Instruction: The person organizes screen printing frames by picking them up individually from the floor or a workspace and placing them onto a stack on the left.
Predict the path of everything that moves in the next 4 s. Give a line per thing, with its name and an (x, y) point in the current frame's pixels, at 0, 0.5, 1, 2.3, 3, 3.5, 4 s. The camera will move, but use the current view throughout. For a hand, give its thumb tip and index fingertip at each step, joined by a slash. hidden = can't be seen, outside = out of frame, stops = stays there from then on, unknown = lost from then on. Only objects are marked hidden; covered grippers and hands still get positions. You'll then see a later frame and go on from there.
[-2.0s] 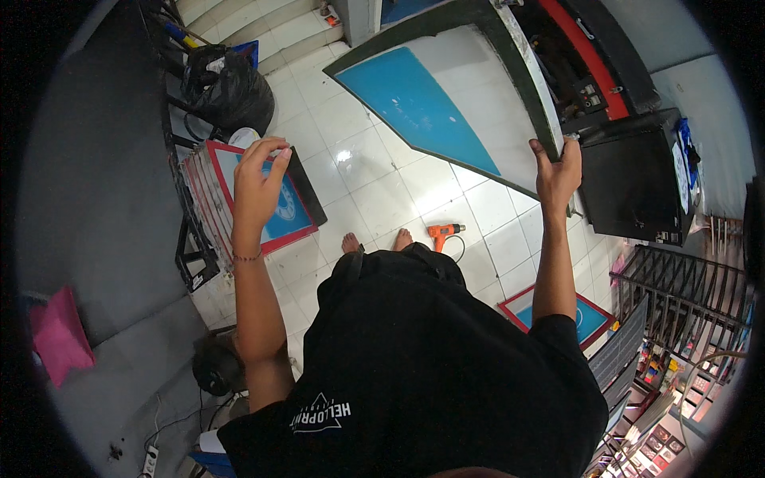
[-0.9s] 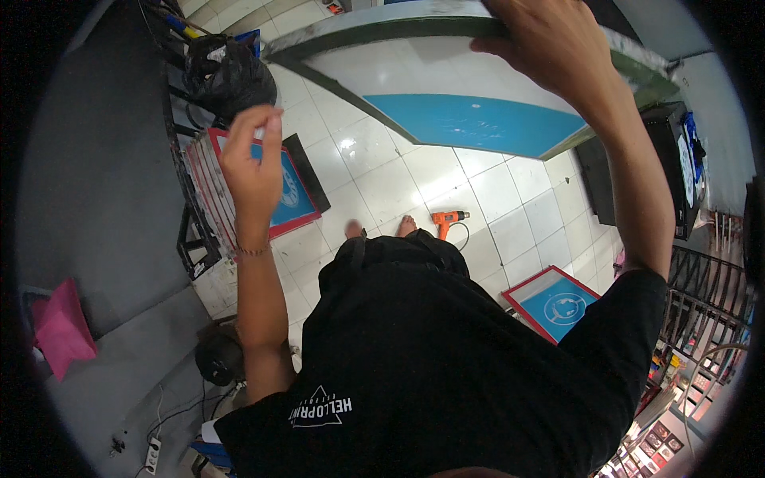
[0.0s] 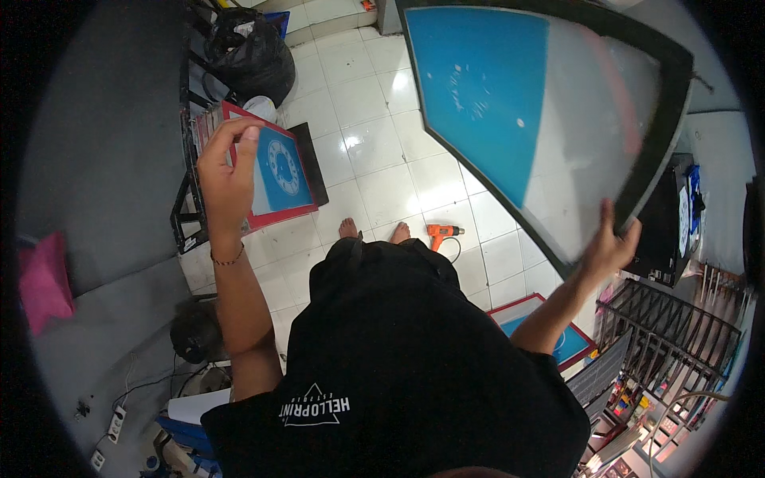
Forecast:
green-framed printing screen with blue stencil: (544, 119) (508, 105) (455, 128) (281, 147) (276, 159) (269, 164) (260, 159)
left hand: (251, 128)/(256, 126) (312, 90)/(317, 85) (432, 91)/(424, 41) (255, 153)/(247, 159) (254, 164)/(246, 169) (242, 175)/(235, 172) (269, 184)/(260, 177)
right hand: (607, 202)/(616, 205) (574, 169)/(601, 171) (475, 129)/(497, 101) (458, 261)/(467, 247) (453, 304)/(463, 297) (440, 315)/(452, 312) (506, 356)/(511, 361)

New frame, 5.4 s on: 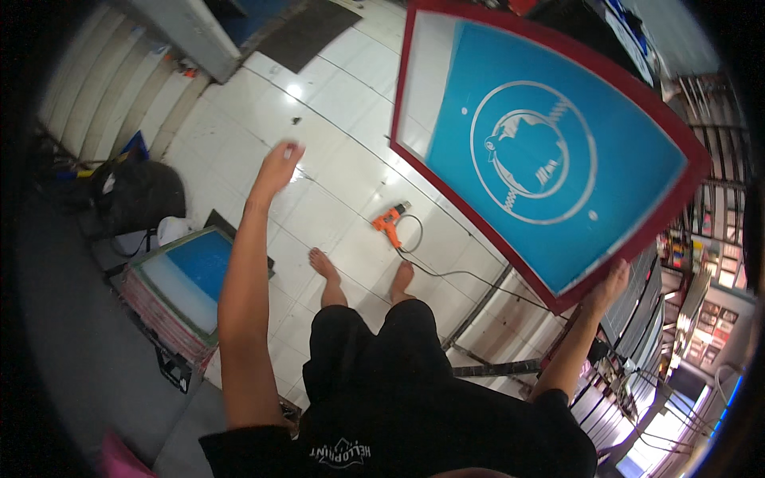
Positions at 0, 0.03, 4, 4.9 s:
red-framed printing screen with round logo: (530, 149) (529, 142) (210, 144) (212, 247)
left hand: (301, 147)/(295, 146) (290, 128)/(281, 126) unknown
right hand: (622, 262)/(614, 252) (626, 266)/(618, 252) (324, 142)/(365, 100) (201, 273)/(175, 245)

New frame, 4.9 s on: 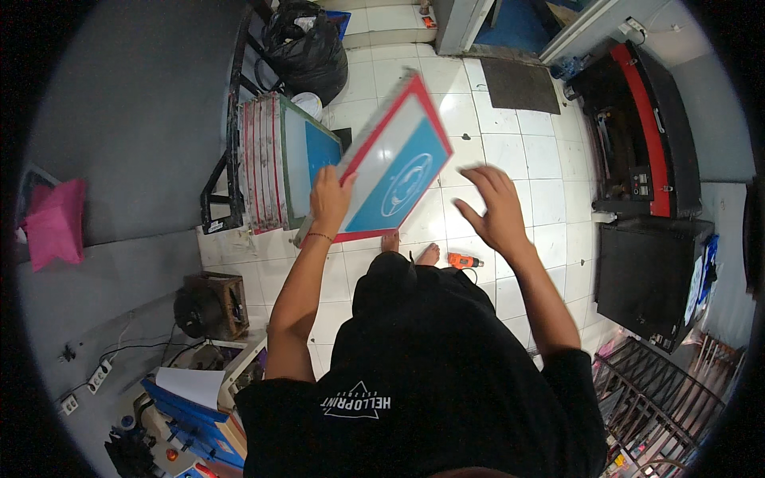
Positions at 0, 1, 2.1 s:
red-framed printing screen with round logo: (392, 170) (322, 155) (321, 162)
left hand: (355, 177)/(335, 175) (303, 166)/(293, 170) (296, 167)/(283, 165)
right hand: (458, 204)/(465, 171) (502, 313)/(515, 309) (459, 321)/(462, 327)

